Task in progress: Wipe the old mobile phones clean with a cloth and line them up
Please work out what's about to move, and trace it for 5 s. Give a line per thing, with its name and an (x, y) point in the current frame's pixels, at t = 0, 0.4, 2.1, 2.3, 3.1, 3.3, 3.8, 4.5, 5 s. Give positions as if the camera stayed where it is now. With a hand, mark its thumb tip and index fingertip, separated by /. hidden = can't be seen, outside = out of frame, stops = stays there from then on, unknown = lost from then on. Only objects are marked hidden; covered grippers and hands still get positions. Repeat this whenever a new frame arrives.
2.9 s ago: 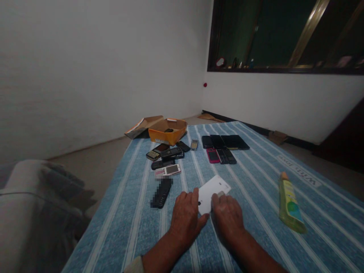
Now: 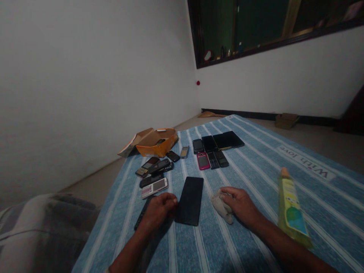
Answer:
white-backed smartphone: (190, 200) (191, 198) (233, 133) (232, 132) (233, 139) stops
small grey cloth: (222, 207) (222, 207) hidden hidden (219, 205) (220, 207) (218, 209) (207, 207) (203, 212)
black keypad phone: (144, 213) (144, 213) (144, 213) (144, 213) (144, 213) (144, 213) (144, 213) (149, 218) (156, 215)
left hand: (179, 200)/(177, 202) (196, 217)/(184, 194) (240, 136)/(230, 131) (240, 137)/(229, 130) (219, 139)/(214, 143) (203, 159)/(199, 160) (148, 215)/(149, 208) (152, 223)/(144, 217) (153, 224)/(151, 224)
right hand: (221, 195)/(216, 196) (221, 196)/(215, 197) (218, 190)/(219, 187) (213, 191)/(212, 187) (219, 194)/(212, 198) (220, 196)/(213, 198) (214, 195)/(212, 196) (205, 195)/(204, 194) (203, 206)/(198, 199)

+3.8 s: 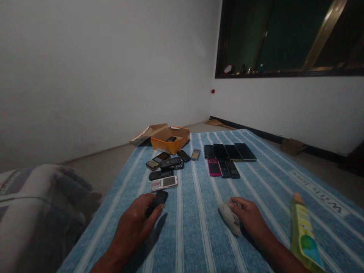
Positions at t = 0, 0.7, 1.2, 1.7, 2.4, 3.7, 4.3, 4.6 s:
small grey cloth: (230, 217) (217, 213) (213, 216) (226, 195) (205, 202) (218, 199) (219, 204) (219, 211)
black keypad phone: (156, 204) (156, 211) (163, 209) (204, 208) (201, 213) (202, 209) (204, 204) (204, 204)
left hand: (162, 206)/(161, 200) (159, 216)/(152, 208) (161, 217)/(158, 217) (198, 216)/(198, 213) (199, 226)/(194, 214) (200, 223)/(197, 208) (223, 207)/(219, 197) (226, 211)/(224, 209)
right hand: (228, 202)/(223, 203) (218, 200)/(215, 199) (214, 210)/(209, 202) (229, 195)/(223, 193) (214, 209)/(202, 203) (220, 198)/(215, 192) (220, 204)/(218, 199) (223, 213)/(215, 208)

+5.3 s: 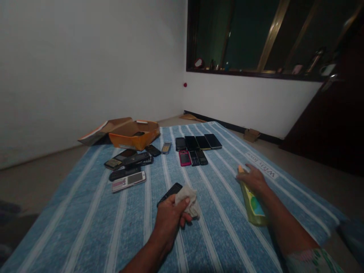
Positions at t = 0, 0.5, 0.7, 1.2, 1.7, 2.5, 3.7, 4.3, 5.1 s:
small grey cloth: (188, 202) (177, 192) (178, 191) (177, 191) (178, 191) (183, 199) (175, 198) (174, 201) (171, 201)
black keypad phone: (170, 195) (170, 195) (170, 195) (170, 195) (170, 195) (170, 195) (169, 206) stops
yellow-green spray bottle: (253, 199) (223, 209) (215, 214) (208, 218) (232, 205) (251, 204) stops
left hand: (191, 198)/(190, 200) (181, 192)/(180, 189) (179, 191)/(179, 188) (180, 193)/(181, 188) (181, 193)/(181, 190) (187, 202)/(188, 196) (170, 220)/(166, 211) (168, 218)/(165, 212) (166, 217)/(163, 212)
right hand: (238, 176)/(246, 165) (206, 185)/(202, 162) (200, 190)/(191, 170) (199, 194)/(185, 177) (218, 176)/(221, 157) (184, 205)/(179, 196) (181, 200)/(174, 202) (178, 201)/(170, 201) (173, 206)/(167, 206)

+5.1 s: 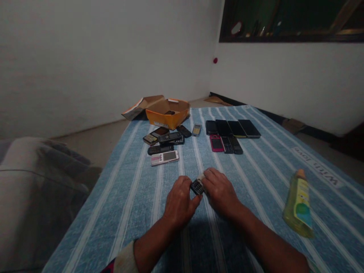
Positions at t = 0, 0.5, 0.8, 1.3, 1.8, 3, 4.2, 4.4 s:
small grey cloth: (202, 180) (212, 171) (201, 184) (202, 185) (198, 182) (195, 187) (212, 174) (205, 180)
right hand: (205, 186)/(199, 185) (213, 173)/(207, 172) (205, 189)/(201, 189) (208, 193)/(202, 190) (199, 187)/(195, 187) (201, 191)/(198, 190) (215, 180)/(211, 180) (210, 185)/(205, 184)

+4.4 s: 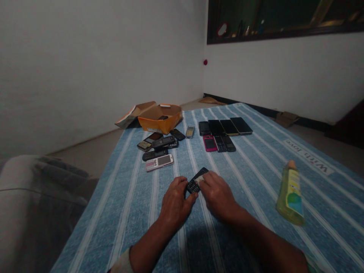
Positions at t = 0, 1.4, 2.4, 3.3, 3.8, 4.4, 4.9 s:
small grey cloth: (200, 180) (208, 175) (198, 182) (213, 169) (192, 191) (195, 184) (204, 184)
black keypad phone: (197, 180) (200, 187) (194, 191) (199, 182) (186, 197) (191, 190) (192, 183)
left hand: (194, 192)/(193, 188) (195, 198)/(193, 196) (197, 194)/(195, 198) (196, 191)/(198, 191) (192, 194)/(194, 198) (193, 192)/(194, 200) (194, 190)/(195, 193)
right hand: (205, 185)/(200, 185) (211, 176)/(206, 175) (203, 186)/(198, 187) (216, 172)/(207, 166) (201, 195)/(186, 189) (202, 192)/(189, 185) (205, 181)/(193, 178)

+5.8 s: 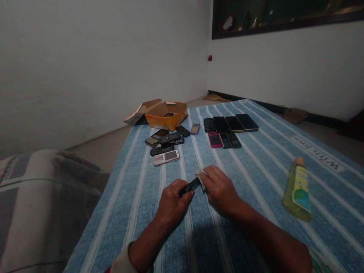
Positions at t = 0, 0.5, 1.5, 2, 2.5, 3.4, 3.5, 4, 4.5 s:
small grey cloth: (201, 177) (206, 172) (195, 175) (209, 169) (209, 177) (202, 179) (198, 183) (216, 171) (210, 175)
black keypad phone: (191, 187) (192, 183) (188, 183) (199, 179) (199, 186) stops
left hand: (191, 191)/(192, 194) (191, 190)/(193, 193) (194, 185)/(194, 188) (193, 184)/(196, 181) (197, 197)/(198, 185) (195, 198)/(191, 172) stops
right hand: (203, 182)/(195, 178) (206, 175)/(199, 173) (199, 178)/(192, 175) (216, 170)/(203, 164) (213, 177)/(205, 176) (204, 187)/(200, 188) (200, 192)/(197, 191) (218, 171)/(211, 170) (209, 176)/(205, 174)

